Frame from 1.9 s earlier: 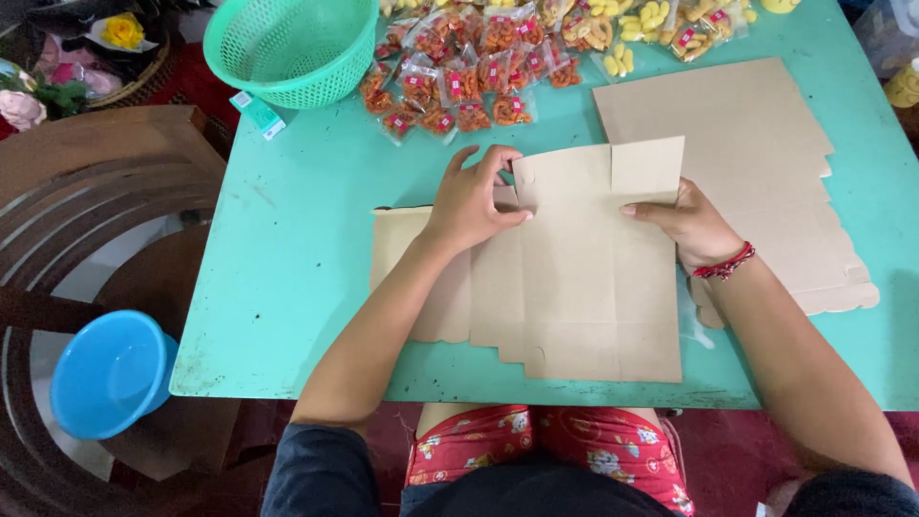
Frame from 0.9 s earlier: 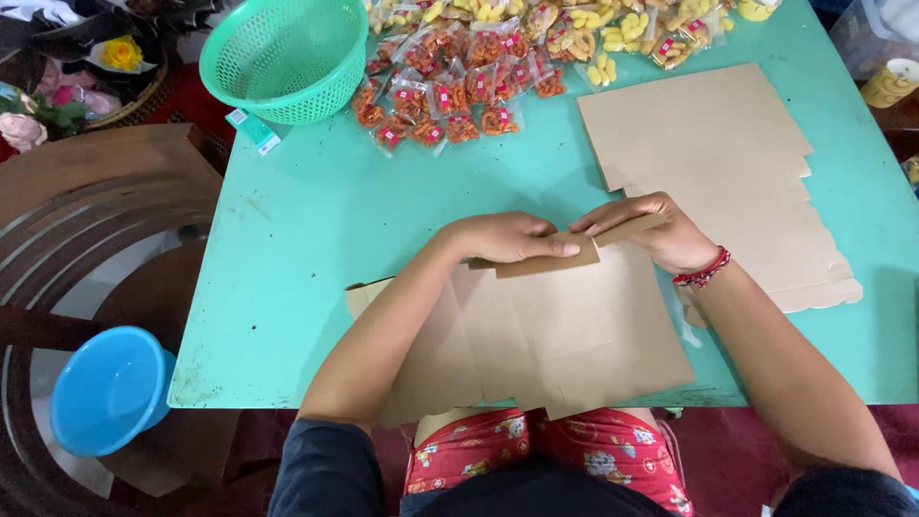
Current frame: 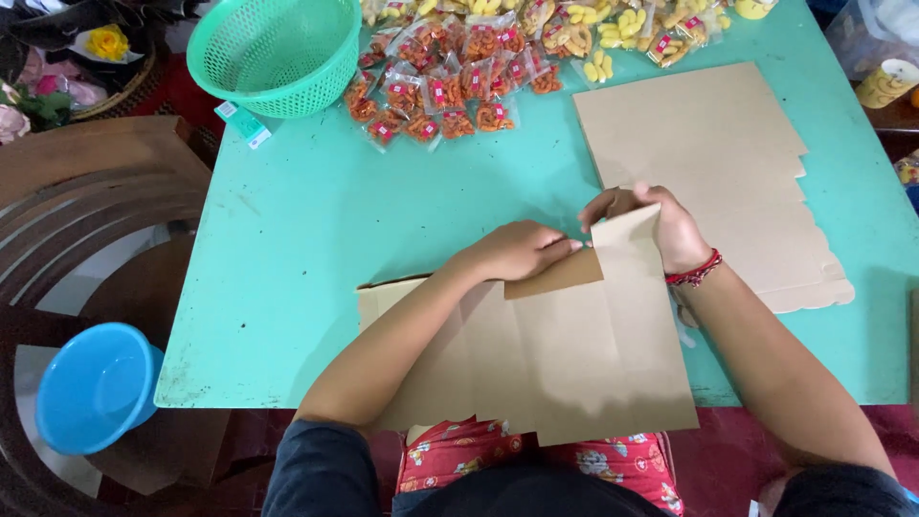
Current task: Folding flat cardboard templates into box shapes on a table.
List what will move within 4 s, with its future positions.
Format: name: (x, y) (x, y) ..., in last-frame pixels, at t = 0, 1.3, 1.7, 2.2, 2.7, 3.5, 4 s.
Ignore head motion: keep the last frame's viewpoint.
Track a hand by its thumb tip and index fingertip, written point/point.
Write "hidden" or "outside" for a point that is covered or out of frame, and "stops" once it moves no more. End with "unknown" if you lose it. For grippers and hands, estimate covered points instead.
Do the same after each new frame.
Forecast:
scalloped brown cardboard box template: (528, 345) (492, 310) (494, 305) (469, 270) (459, 263) (452, 267) (449, 267)
left hand: (573, 246)/(550, 267) (581, 240)/(549, 246) (597, 251)/(562, 256) (546, 188)/(518, 203) (543, 177)/(511, 193) (592, 214)/(554, 222) (585, 206)/(551, 221)
right hand: (636, 188)/(624, 239) (569, 280)/(590, 294) (582, 296)/(620, 298) (663, 229)/(583, 243) (584, 261)/(590, 266) (582, 241)/(569, 258) (580, 240)/(579, 270)

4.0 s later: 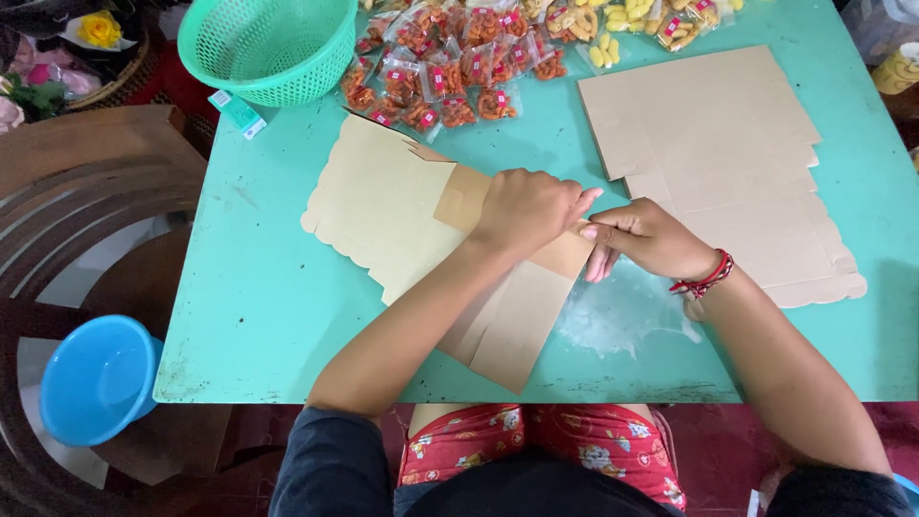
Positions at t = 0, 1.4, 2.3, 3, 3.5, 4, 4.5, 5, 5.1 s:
scalloped brown cardboard box template: (449, 258) (467, 236) (498, 166) (494, 170) (495, 168) (499, 151) (503, 168) (493, 181) (493, 181)
left hand: (591, 196)/(555, 211) (538, 118)/(494, 93) (606, 232)/(588, 202) (559, 201)/(561, 231) (556, 216)/(557, 223) (514, 202)/(525, 192) (542, 220)/(545, 197) (594, 240)/(561, 198) (597, 228)/(548, 187)
right hand: (586, 231)/(584, 262) (583, 252)/(575, 232) (593, 207)/(606, 191) (581, 218)/(569, 231) (595, 215)/(578, 227) (621, 184)/(613, 173) (548, 245)/(543, 206) (588, 215)/(564, 209) (583, 218)/(561, 220)

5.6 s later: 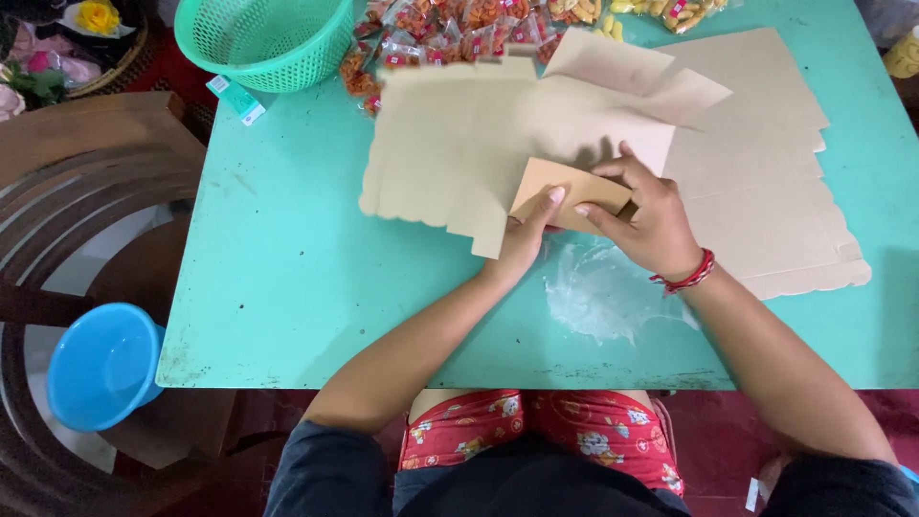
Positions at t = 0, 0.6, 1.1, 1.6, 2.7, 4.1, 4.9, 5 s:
scalloped brown cardboard box template: (531, 136) (519, 143) (551, 141) (541, 132) (571, 100) (536, 154) (555, 159) (554, 156)
left hand: (574, 201)/(552, 184) (493, 190)/(531, 198) (551, 192)/(557, 217) (538, 186)/(557, 232) (586, 260)/(569, 203) (532, 200)/(521, 248) (561, 205)/(558, 198) (552, 200)/(547, 189)
right hand: (583, 206)/(594, 177) (543, 234)/(575, 258) (572, 217)/(577, 227) (585, 192)/(559, 229) (652, 151)/(617, 195) (568, 207)/(558, 210) (566, 211)/(560, 193) (568, 211)/(569, 186)

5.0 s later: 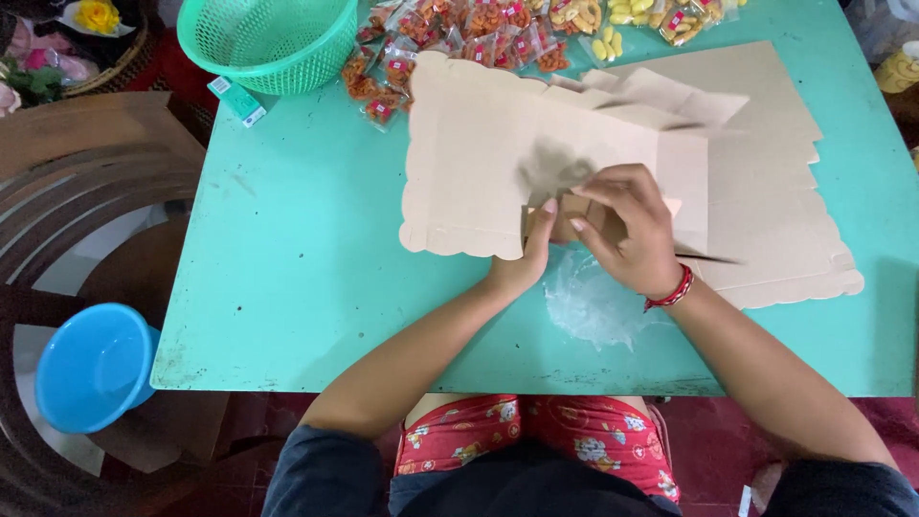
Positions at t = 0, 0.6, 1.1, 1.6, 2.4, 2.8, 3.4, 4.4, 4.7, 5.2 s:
scalloped brown cardboard box template: (560, 158) (508, 169) (529, 184) (555, 164) (563, 138) (590, 124) (584, 125) (646, 144) (620, 162) (607, 164)
left hand: (558, 202)/(552, 191) (523, 216)/(512, 196) (547, 223)/(562, 243) (541, 225)/(569, 263) (590, 239)/(590, 208) (568, 205)/(550, 193) (567, 203)/(544, 182) (522, 212)/(514, 171) (511, 251)/(500, 203) (506, 238)/(506, 216)
right hand: (574, 212)/(576, 188) (556, 253)/(558, 266) (563, 256)/(561, 253) (568, 235)/(563, 244) (598, 211)/(590, 238) (610, 192)/(591, 233) (614, 194)/(589, 217) (603, 208)/(602, 224) (548, 244)/(561, 212) (554, 231)/(551, 229)

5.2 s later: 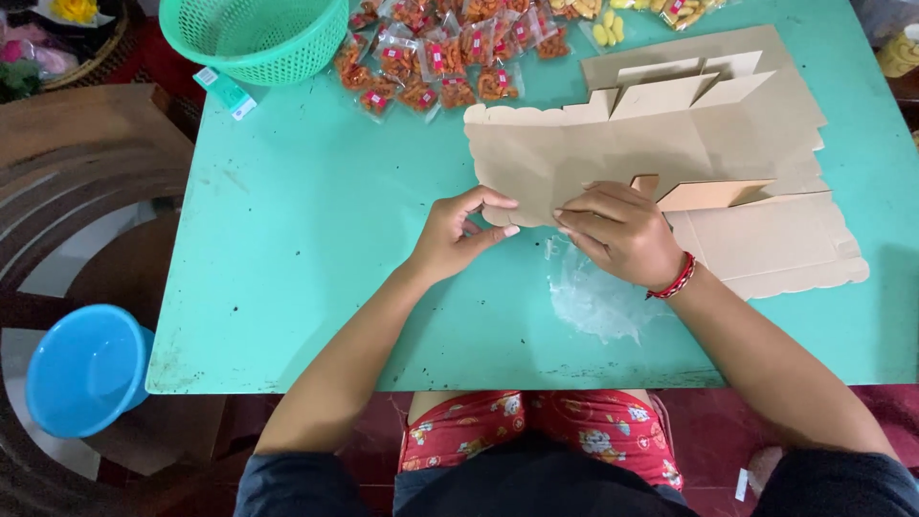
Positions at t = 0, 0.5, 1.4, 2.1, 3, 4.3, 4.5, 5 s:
scalloped brown cardboard box template: (617, 151) (616, 150) (621, 152) (620, 154) (614, 152) (546, 123) (548, 139) (580, 155)
left hand: (513, 229)/(513, 207) (500, 205)/(496, 219) (509, 207)/(473, 200) (493, 203)/(486, 235) (545, 243)/(502, 194) (483, 186)/(500, 212) (507, 208)/(516, 217) (531, 221)/(543, 259)
right hand: (562, 221)/(559, 220) (556, 223)/(556, 228) (557, 222)/(558, 228) (557, 223)/(555, 228) (571, 212)/(567, 218) (522, 302)/(523, 293) (535, 252)/(517, 258) (538, 236)/(533, 245)

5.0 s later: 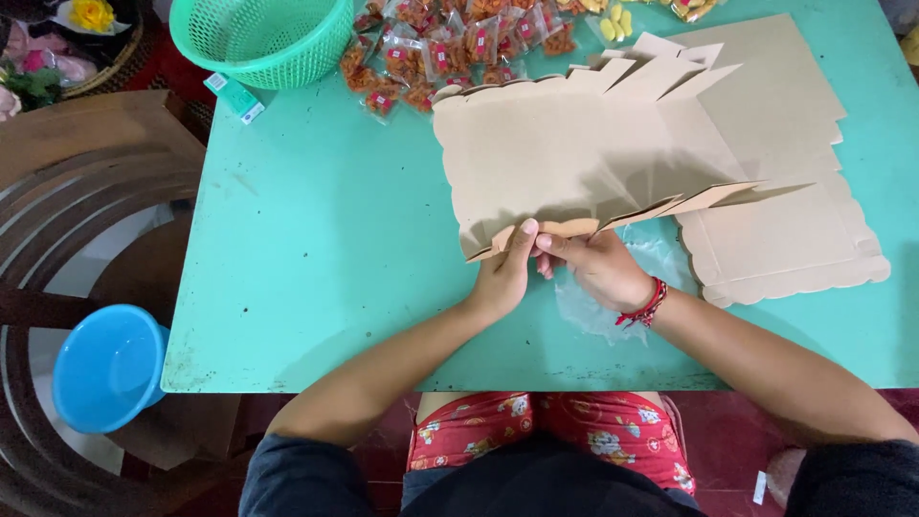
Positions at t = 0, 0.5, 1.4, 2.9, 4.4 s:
scalloped brown cardboard box template: (582, 155) (580, 147) (582, 156) (612, 133) (585, 164)
left hand: (531, 222)/(544, 260) (503, 214)/(525, 255) (496, 216)/(520, 249) (502, 246)/(481, 246) (518, 210)/(513, 218)
right hand: (540, 237)/(535, 246) (559, 221)/(534, 245) (570, 210)/(530, 255) (602, 204)/(616, 189) (580, 227)/(579, 236)

